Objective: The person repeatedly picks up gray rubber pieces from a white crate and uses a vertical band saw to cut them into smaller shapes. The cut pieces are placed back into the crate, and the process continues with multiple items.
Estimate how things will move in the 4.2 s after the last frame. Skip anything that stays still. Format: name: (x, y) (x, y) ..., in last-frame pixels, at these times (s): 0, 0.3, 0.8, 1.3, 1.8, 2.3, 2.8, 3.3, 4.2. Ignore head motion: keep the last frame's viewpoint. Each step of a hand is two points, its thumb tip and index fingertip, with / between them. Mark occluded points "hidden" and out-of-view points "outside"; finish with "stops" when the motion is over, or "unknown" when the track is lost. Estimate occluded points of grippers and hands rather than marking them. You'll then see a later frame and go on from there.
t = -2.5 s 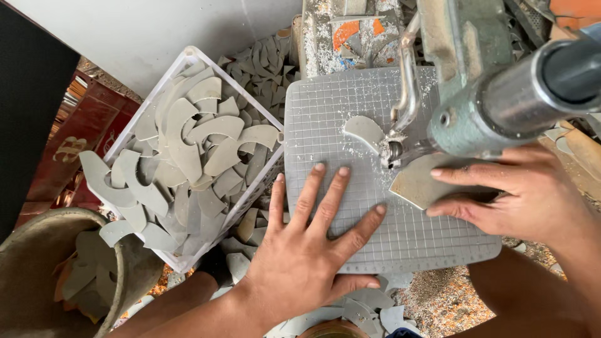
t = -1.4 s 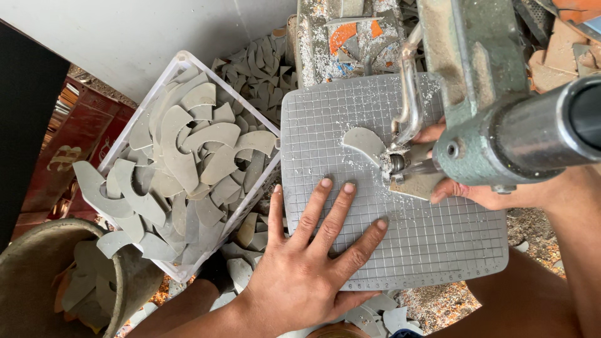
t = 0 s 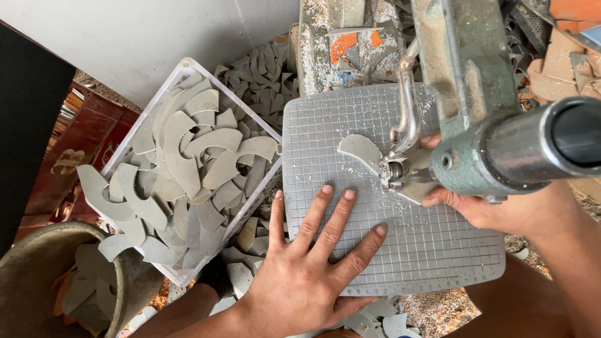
curved light gray rubber piece: (420, 178) (417, 178) (423, 193) (415, 200) (416, 196) (415, 195) (413, 194) (415, 191) (425, 188)
left hand: (376, 304)/(381, 233) (372, 302)/(377, 231) (366, 303)/(372, 229) (362, 311)/(366, 235) (364, 304)/(371, 231) (366, 301)/(372, 231) (367, 299)/(373, 229) (368, 296)/(375, 226) (371, 296)/(376, 226)
right hand: (431, 201)/(436, 171) (421, 197)/(435, 155) (408, 206)/(431, 176) (391, 218)/(426, 211) (404, 221)/(434, 203) (397, 220)/(430, 209) (398, 210)/(425, 198) (398, 201)/(421, 194) (407, 193)/(422, 178)

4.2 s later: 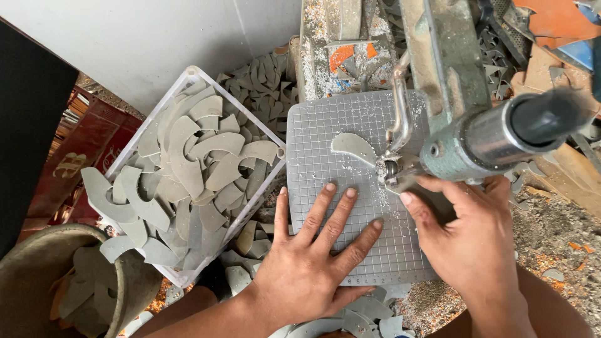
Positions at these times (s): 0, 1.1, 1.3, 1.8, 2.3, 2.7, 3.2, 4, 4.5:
small curved gray rubber offcut: (353, 146) (348, 148) (316, 111) hidden hidden hidden hidden hidden hidden
curved light gray rubber piece: (421, 192) (428, 178) (435, 203) (401, 211) (390, 214) (391, 206) (392, 204) (390, 201) (389, 198)
left hand: (373, 291)/(378, 226) (366, 229)/(365, 175) (355, 161)/(363, 107) (379, 290)/(366, 240) (349, 252)/(348, 233) (361, 240)/(355, 227) (364, 236)/(355, 225) (355, 226)/(350, 215) (346, 217)/(345, 205)
right hand: (405, 197)/(418, 183) (430, 168)/(421, 152) (462, 175)/(453, 160) (425, 248)/(422, 217) (422, 241)/(423, 208) (419, 224)/(422, 186) (413, 218)/(418, 199) (406, 218)/(426, 184) (403, 217)/(417, 174)

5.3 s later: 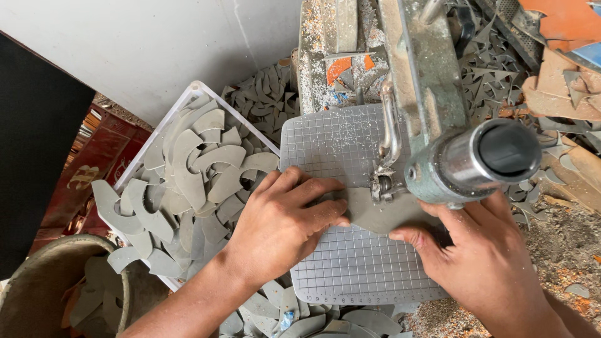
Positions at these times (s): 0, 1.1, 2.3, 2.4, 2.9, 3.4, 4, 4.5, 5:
left hand: (337, 226)/(341, 213) (332, 196)/(335, 179) (385, 252)/(346, 184) (386, 250)/(347, 182) (387, 235)/(348, 169) (380, 221)/(349, 158) (375, 210)/(352, 148) (367, 203)/(357, 143) (370, 201)/(349, 153)
right hand: (399, 235)/(418, 196) (380, 230)/(417, 214) (440, 255)/(427, 232) (433, 259)/(426, 235) (402, 262)/(415, 235) (389, 258)/(403, 235) (375, 250)/(396, 231) (368, 246)/(393, 227) (402, 243)/(410, 199)

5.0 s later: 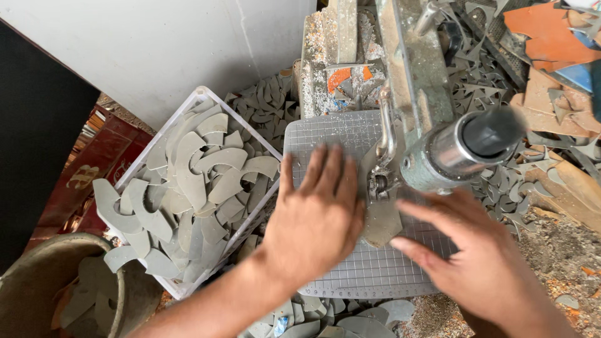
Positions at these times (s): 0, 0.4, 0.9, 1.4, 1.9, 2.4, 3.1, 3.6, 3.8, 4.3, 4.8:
curved light gray rubber piece: (377, 207) (375, 203) (374, 200) (371, 189) (371, 179) (370, 170) (371, 164) (368, 158) (366, 156) (351, 120) (194, 107)
left hand: (366, 203)/(346, 157) (390, 238)/(353, 196) (385, 234)/(355, 187) (377, 229)/(357, 180) (371, 225)/(358, 173) (370, 220)/(359, 165) (369, 212)/(358, 155) (370, 202)/(371, 152) (368, 203)/(373, 159) (344, 142)/(323, 128) (177, 132)/(170, 117)
right hand: (396, 245)/(404, 203) (405, 239)/(405, 185) (398, 234)/(409, 189) (392, 230)/(413, 191) (397, 223)/(415, 192) (403, 215)/(413, 191) (401, 211)/(406, 191) (400, 205)/(411, 192) (401, 202)/(412, 192) (420, 186)/(416, 170) (514, 161)/(525, 134)

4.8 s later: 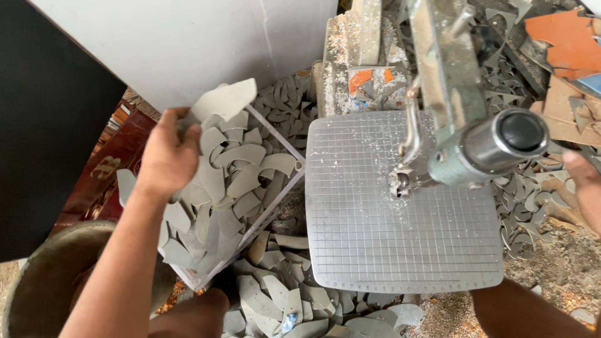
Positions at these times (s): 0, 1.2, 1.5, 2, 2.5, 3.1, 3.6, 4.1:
curved light gray rubber piece: (218, 103) (213, 158) stops
curved dark gray rubber piece: hidden hidden outside (396, 241) (416, 225) (405, 219) (401, 217) (399, 215)
left hand: (200, 127)/(193, 112) (181, 222)/(173, 208) (207, 215)/(205, 195) (341, 268)/(346, 230) (364, 274)/(364, 245) (365, 252)/(364, 224) (364, 247)/(360, 221) (360, 237)/(358, 210)
right hand: (529, 168)/(541, 141) (340, 288)/(331, 258) outside/(378, 335) (442, 264)/(453, 235) (400, 294)/(393, 255) (447, 242)/(442, 211) (449, 231)/(443, 202) (448, 228)/(441, 208)

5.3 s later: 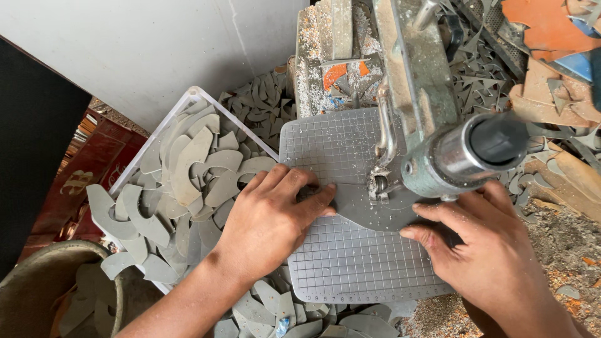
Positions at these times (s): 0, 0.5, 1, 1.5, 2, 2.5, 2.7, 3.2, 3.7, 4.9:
left hand: (329, 216)/(331, 191) (327, 204)/(327, 180) (327, 189)/(329, 166) (331, 180)/(326, 156) (375, 266)/(346, 205) (376, 251)/(347, 194) (374, 247)/(346, 190) (374, 235)/(347, 179) (369, 222)/(349, 168) (356, 190)/(354, 147)
right hand: (411, 232)/(419, 208) (399, 234)/(417, 211) (390, 234)/(414, 215) (384, 237)/(414, 216) (439, 249)/(432, 233) (431, 255)/(421, 236) (420, 258)/(414, 236) (400, 263)/(407, 237) (385, 259)/(396, 233) (362, 248)/(383, 219)

